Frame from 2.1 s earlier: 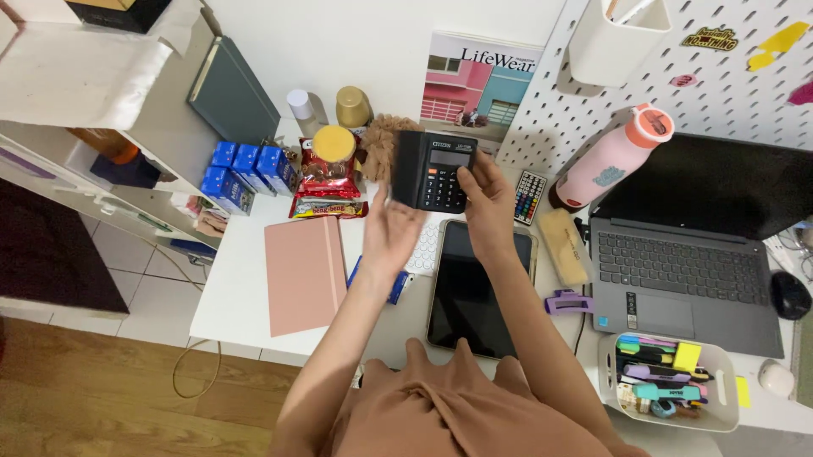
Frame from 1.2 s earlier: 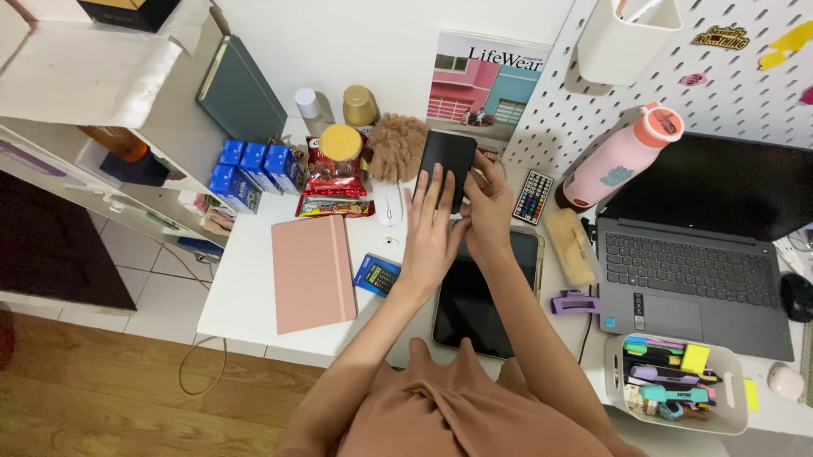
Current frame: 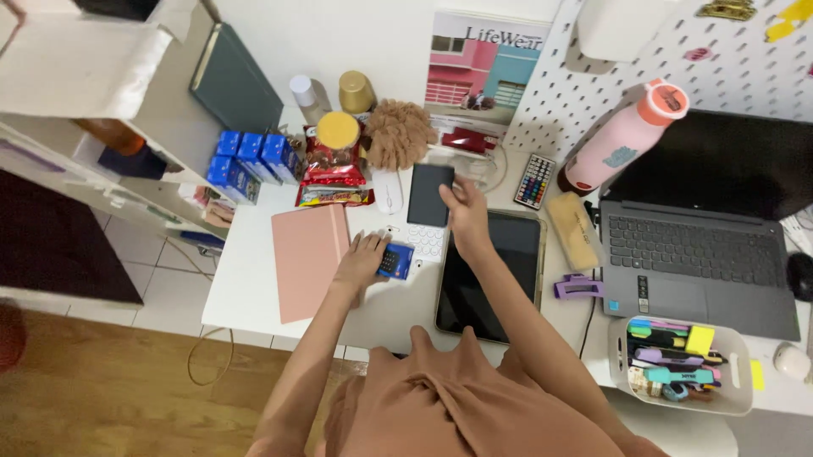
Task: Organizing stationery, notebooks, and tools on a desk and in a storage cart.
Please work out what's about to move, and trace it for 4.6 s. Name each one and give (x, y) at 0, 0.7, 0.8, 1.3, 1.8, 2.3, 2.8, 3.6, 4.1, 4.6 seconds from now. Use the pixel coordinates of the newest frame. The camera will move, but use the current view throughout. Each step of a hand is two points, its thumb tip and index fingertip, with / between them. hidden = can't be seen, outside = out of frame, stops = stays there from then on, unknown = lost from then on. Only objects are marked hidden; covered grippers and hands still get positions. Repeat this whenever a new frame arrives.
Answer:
black pocket calculator with flip cover: (429, 196) (415, 230) (416, 232) (430, 236) (444, 217) (462, 205) (459, 203) (448, 199) (439, 188) (443, 188)
blue calculator box: (391, 260) (381, 238) (379, 236) (383, 213) (396, 149) (407, 140) (397, 158) (391, 178) (394, 170) (390, 158)
left hand: (385, 281)/(387, 235) (398, 250)/(375, 224) (394, 239)/(371, 224) (389, 210)/(383, 203) (398, 157)/(395, 143) (370, 141)/(386, 131) (387, 141)/(381, 132) (389, 150)/(385, 140) (390, 157)/(387, 143) (383, 163)/(396, 140)
right hand: (442, 188)/(444, 174) (421, 221)/(426, 195) (422, 224)/(419, 200) (431, 204)/(433, 218) (441, 180)/(442, 171) (457, 167)/(454, 154) (455, 161)/(451, 144) (427, 157)/(437, 127) (432, 144)/(443, 140) (445, 137)/(448, 132)

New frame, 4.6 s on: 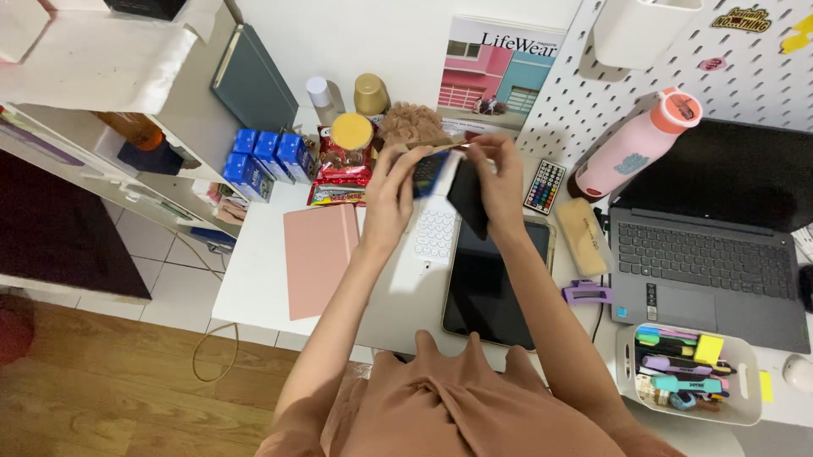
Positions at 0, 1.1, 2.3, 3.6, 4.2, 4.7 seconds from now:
black pocket calculator with flip cover: (467, 197) (469, 166) (488, 158) (482, 133) (428, 162) (436, 169)
blue calculator box: (432, 170) (405, 196) (424, 152) (433, 139) (422, 160) (407, 185)
left hand: (410, 172)/(425, 150) (381, 186)/(415, 161) (440, 197)/(431, 112) (427, 170)/(421, 103) (420, 205)/(437, 137) (389, 192)/(428, 184)
right hand: (471, 147)/(474, 142) (477, 175)/(476, 153) (487, 160)/(486, 129) (495, 132)/(490, 123) (457, 157)/(453, 139) (444, 183)/(452, 160)

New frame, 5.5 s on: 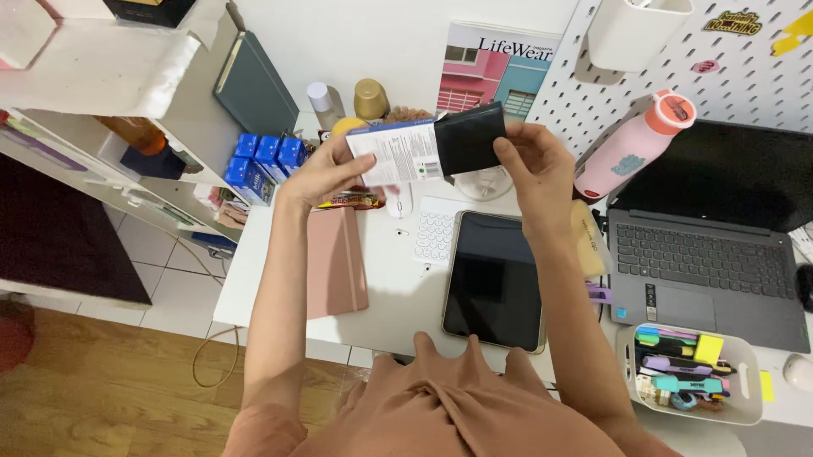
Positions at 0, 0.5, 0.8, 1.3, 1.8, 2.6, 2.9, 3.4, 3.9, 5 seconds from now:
black pocket calculator with flip cover: (469, 140) (411, 176) (414, 167) (431, 154) (444, 144) (446, 139) (455, 133) (441, 138) (436, 136) hidden
blue calculator box: (396, 152) (372, 132) (397, 134) (430, 142) (444, 142) (454, 132) (451, 147) (438, 145) stops
left hand: (374, 159)/(385, 140) (367, 136)/(384, 117) (388, 134)/(388, 101) (378, 120)/(417, 119) (410, 126)/(453, 124) (449, 138)/(429, 108) (481, 198)/(420, 112) (465, 174)/(409, 112) (460, 164)/(404, 112) (453, 160)/(407, 110)
right hand: (499, 143)/(503, 130) (420, 204)/(437, 191) (428, 189)/(435, 179) (439, 156)/(458, 135) (473, 127)/(501, 105) (478, 128)/(506, 116) (490, 121)/(487, 120) (481, 126)/(471, 115) (458, 158)/(462, 104) (447, 143)/(449, 119)

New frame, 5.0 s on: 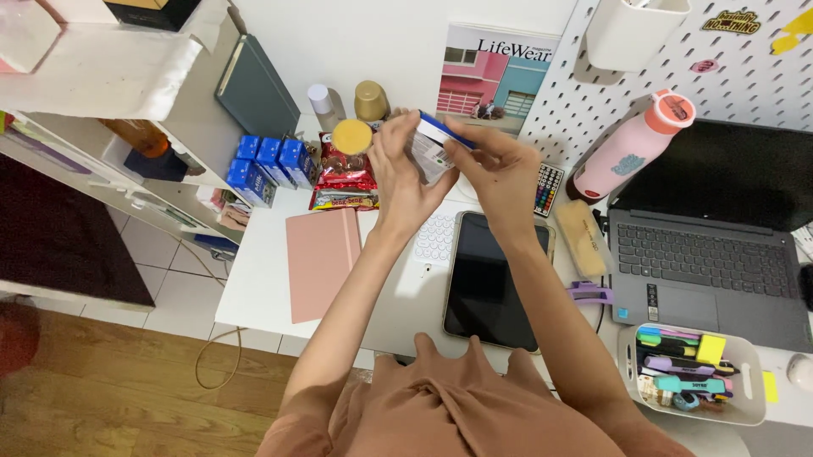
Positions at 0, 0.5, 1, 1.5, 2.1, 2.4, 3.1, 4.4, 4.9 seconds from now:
blue calculator box: (436, 145) (429, 146) (428, 145) (431, 147) (436, 145) (437, 144) (443, 139) (356, 178) (278, 235)
left hand: (455, 163)/(410, 114) (459, 171)/(424, 126) (457, 165)/(414, 122) (453, 165)/(421, 119) (449, 163)/(422, 110) (442, 154)/(419, 107) (462, 157)/(427, 114) (346, 195)/(359, 184) (271, 247)/(273, 235)
right hand: (449, 147)/(452, 123) (449, 143)/(450, 125) (443, 150)/(446, 124) (439, 156)/(441, 128) (435, 159)/(436, 125) (435, 157)/(436, 123) (443, 150)/(452, 130) (380, 221)/(369, 197) (306, 262)/(310, 231)

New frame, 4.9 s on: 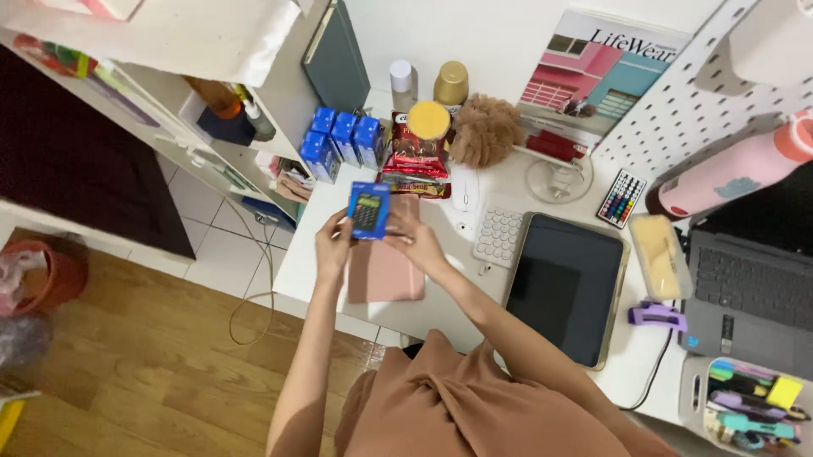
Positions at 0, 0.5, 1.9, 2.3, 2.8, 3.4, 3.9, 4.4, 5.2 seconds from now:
blue calculator box: (368, 211) (322, 240) (329, 236) stops
left hand: (349, 220)/(350, 208) (303, 246)/(303, 236) (634, 308)/(630, 279) (680, 352)/(670, 320) (713, 354)/(703, 320) (771, 348)/(757, 316) outside/(805, 353) outside outside
right hand: (385, 240)/(389, 208) (372, 237)/(386, 211) (681, 331)/(696, 308) (750, 380)/(765, 359) (786, 389)/(808, 368) outside outside outside outside

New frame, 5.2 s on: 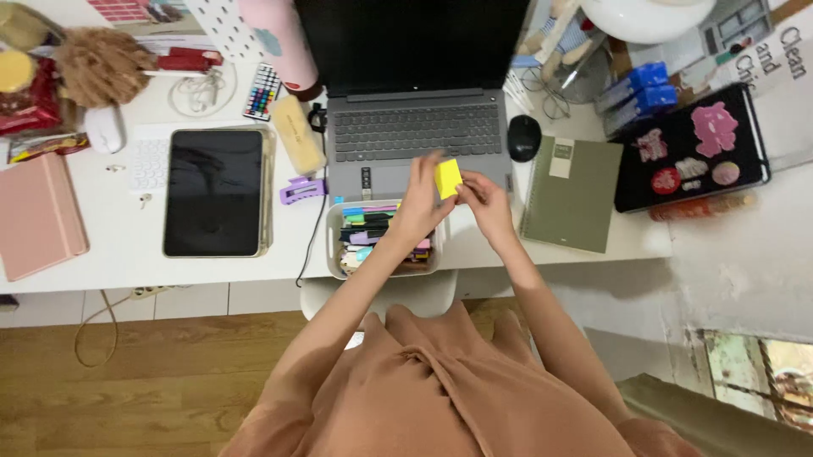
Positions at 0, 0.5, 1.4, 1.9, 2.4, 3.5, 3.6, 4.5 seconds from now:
yellow sticky note pad: (447, 178) (386, 170) (377, 164) (384, 186) (391, 179) (389, 216) (388, 222) (398, 236)
left hand: (454, 197)/(441, 150) (367, 172)/(372, 161) (370, 175)/(375, 168) (370, 177)/(372, 184) (364, 173)/(375, 174) (386, 216)/(386, 213) (380, 225)/(371, 216) (368, 261)/(372, 239)
right hand: (458, 187)/(456, 172) (402, 176)/(397, 169) (393, 179)/(393, 174) (408, 199)/(398, 189) (418, 186)/(407, 180) (406, 218)/(405, 210) (403, 223)/(403, 217) (410, 237)/(415, 234)

